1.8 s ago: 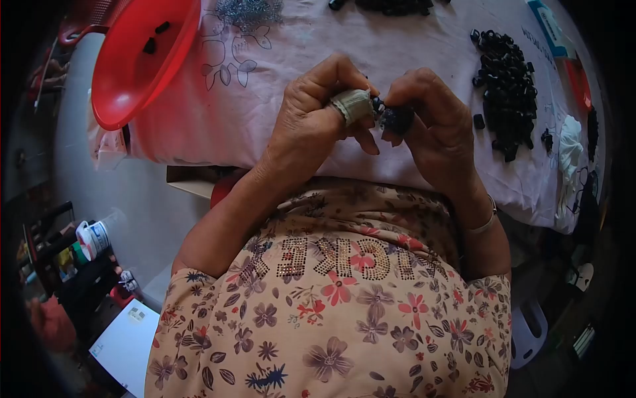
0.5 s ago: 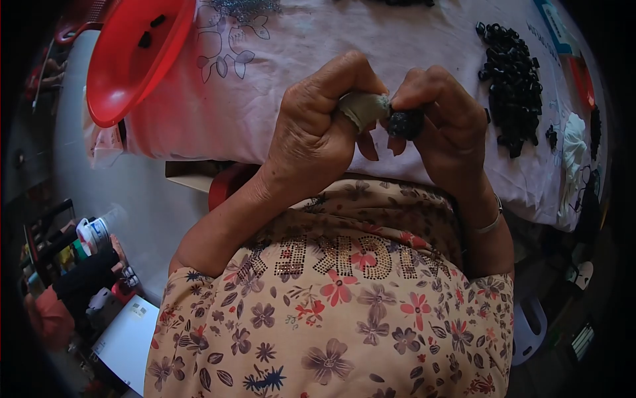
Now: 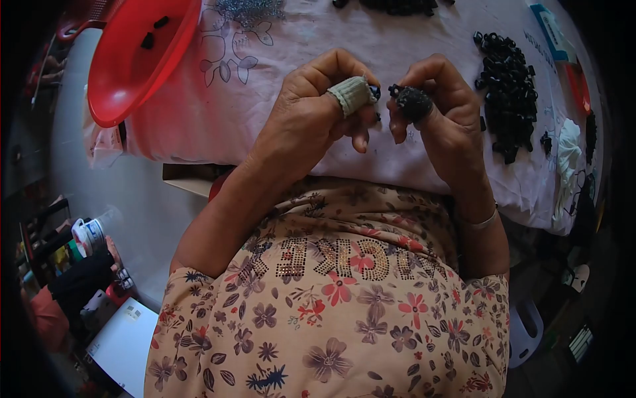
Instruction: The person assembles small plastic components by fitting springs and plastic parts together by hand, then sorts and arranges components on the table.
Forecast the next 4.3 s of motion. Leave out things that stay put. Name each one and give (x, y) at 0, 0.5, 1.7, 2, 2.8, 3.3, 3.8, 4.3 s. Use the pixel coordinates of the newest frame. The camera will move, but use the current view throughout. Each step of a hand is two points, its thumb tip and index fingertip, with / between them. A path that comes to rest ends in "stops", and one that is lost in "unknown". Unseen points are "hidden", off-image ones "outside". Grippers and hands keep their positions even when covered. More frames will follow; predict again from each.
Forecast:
black plastic housing: (374, 93) (358, 77) (330, 59) (327, 55) hidden hidden (362, 76) (375, 93)
small black plastic insert: (394, 91) (410, 78) (391, 97) (389, 86) hidden hidden hidden hidden
small metal spring: hidden hidden hidden hidden hidden hidden (405, 62) (387, 83)
left hand: (364, 83)/(372, 85) (351, 75)/(362, 70) (313, 59)/(327, 53) (311, 48)/(320, 50) (354, 112)/(369, 100) (360, 107)/(366, 97) (341, 71)/(360, 67) (354, 93)/(375, 85)
right hand: (404, 95)/(403, 89) (419, 82)/(416, 71) (412, 104)/(399, 88) (411, 95)/(406, 85) (296, 12)/outside (246, 42)/(234, 37) (425, 81)/(405, 56) (406, 99)/(396, 85)

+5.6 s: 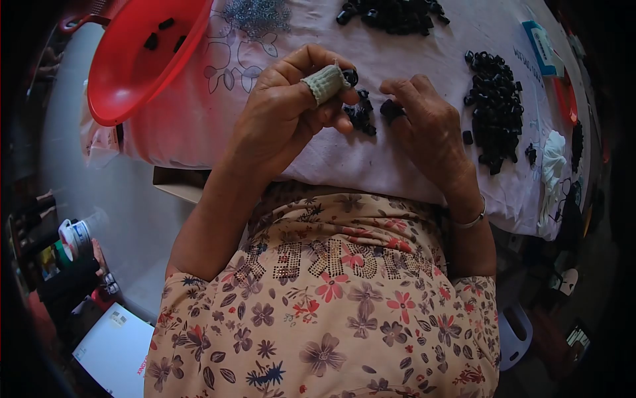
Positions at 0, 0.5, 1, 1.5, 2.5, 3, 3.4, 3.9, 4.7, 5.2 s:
black plastic housing: (350, 77) (370, 99) (374, 105) (377, 111) (384, 113) (383, 119) (385, 123) (378, 113) (397, 120) (256, 15)
small black plastic insert: hidden (399, 100) (386, 105) (384, 113) (389, 116) (392, 123) (391, 128) hidden hidden hidden
left hand: (328, 73)/(344, 66) (356, 95)/(368, 89) (363, 101)/(373, 97) (369, 105)/(375, 102) (366, 114)/(379, 105) (369, 118)/(376, 110) (370, 125)/(385, 115) (358, 116)/(376, 107) (335, 68)/(343, 50) (326, 69)/(326, 66)
right hand: (400, 108)/(389, 91) (417, 103)/(408, 93) (408, 110)/(397, 97) (394, 117)/(397, 108) (398, 123)/(399, 112) (399, 126)/(404, 120) (397, 131)/(400, 126) (381, 133)/(387, 119) (384, 139)/(397, 111) (248, 39)/(247, 10)

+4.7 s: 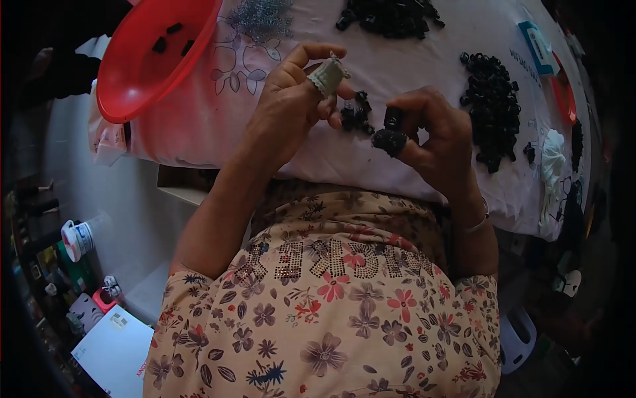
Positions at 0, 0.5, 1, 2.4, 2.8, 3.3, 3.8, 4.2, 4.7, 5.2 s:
black plastic housing: (394, 118) (277, 21) (152, 57) stops
black plastic housing: hidden hidden hidden (372, 102) (361, 95) (365, 96) (354, 82) (346, 77) (329, 65) (330, 64)
left hand: (334, 70)/(342, 54) (326, 72)/(327, 69) (330, 73)/(334, 70) (362, 102)/(362, 92) (355, 93)/(364, 88) (367, 101)/(366, 87) (351, 90)/(354, 75) (332, 80)/(340, 66) (313, 71)/(320, 53) (312, 69)/(320, 53)
right hand: (382, 136)/(393, 109) (254, 43)/(254, 16) (321, 18)/(310, 2) (387, 119)/(374, 77) (383, 113)/(382, 76) (380, 114)/(379, 94) (397, 79)/(393, 58) (403, 55)/(393, 27) (397, 56)/(395, 29) (372, 55)/(356, 26)

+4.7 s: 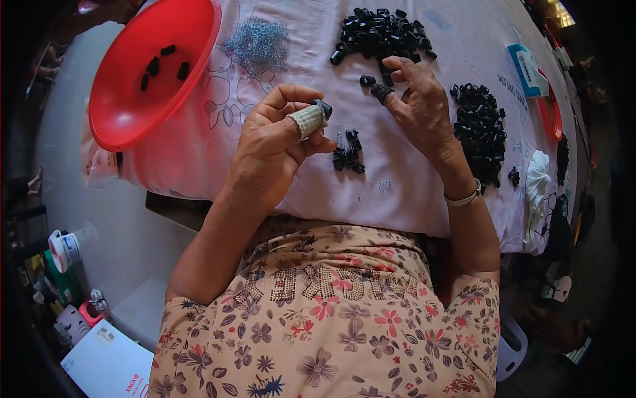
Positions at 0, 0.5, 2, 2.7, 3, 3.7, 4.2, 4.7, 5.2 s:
right hand: (389, 93)/(389, 65) (365, 91)/(350, 62) (409, 86)/(395, 63) (372, 78)/(363, 57) (374, 92)/(368, 72) (442, 115)/(445, 107) (419, 74)/(418, 49) (401, 74)/(383, 51) (400, 89)/(384, 72)

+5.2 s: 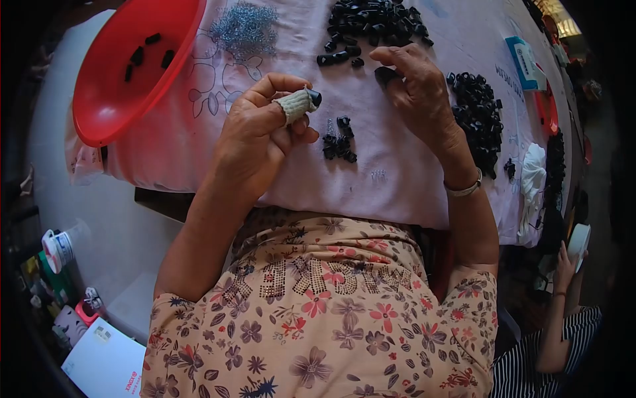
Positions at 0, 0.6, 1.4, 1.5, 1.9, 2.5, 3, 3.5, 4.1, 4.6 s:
black plastic housing: (314, 98) (328, 104) (344, 117) (349, 122) (354, 133) (361, 136) (364, 141) (364, 141) (363, 152) (364, 145)
small black plastic insert: hidden hidden (373, 134) (377, 132) (377, 132) (372, 140) (371, 145) (372, 144) (370, 157) (379, 155)
left hand: (292, 103)/(303, 85) (306, 112)/(326, 85) (334, 121)/(345, 103) (338, 126)/(347, 112) (345, 133)/(358, 118) (354, 137)/(360, 127) (349, 133)/(359, 127) (352, 134)/(358, 134) (342, 145)/(361, 142) (355, 142)/(361, 132)
right hand: (395, 75)/(378, 57) (373, 70)/(360, 59) (380, 139)/(379, 119) (385, 139)/(382, 118) (389, 142)/(385, 120) (381, 150)/(377, 130) (378, 155)/(377, 136) (380, 160)/(379, 136) (381, 157)/(386, 151) (387, 152)/(397, 149)

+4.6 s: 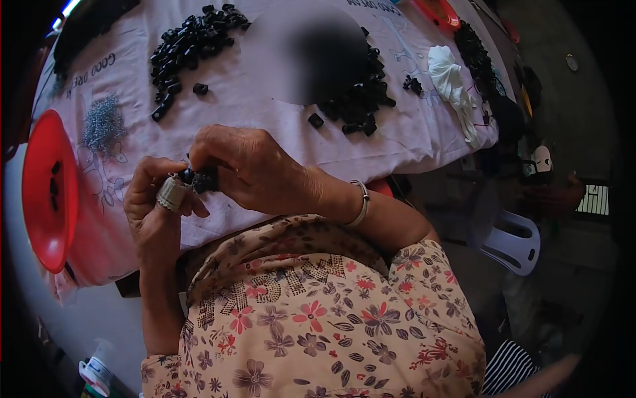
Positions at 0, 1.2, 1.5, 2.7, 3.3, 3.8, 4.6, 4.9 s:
black plastic housing: (187, 176) (194, 181) (201, 185) (196, 182) (187, 179) (197, 187) (184, 175) (186, 179)
left hand: (176, 180)/(180, 167) (184, 194)/(186, 178) (189, 197)/(194, 184) (186, 192)/(191, 180) (178, 185)/(181, 175) (185, 190)/(188, 185) (174, 180)/(178, 170) (171, 180)/(181, 169)
right hand: (209, 169)/(203, 165) (215, 177)/(204, 173) (226, 172)/(206, 178) (214, 181)/(203, 177) (207, 178)/(195, 174) (214, 178)/(206, 182) (196, 181)/(192, 161) (201, 186)/(192, 167)

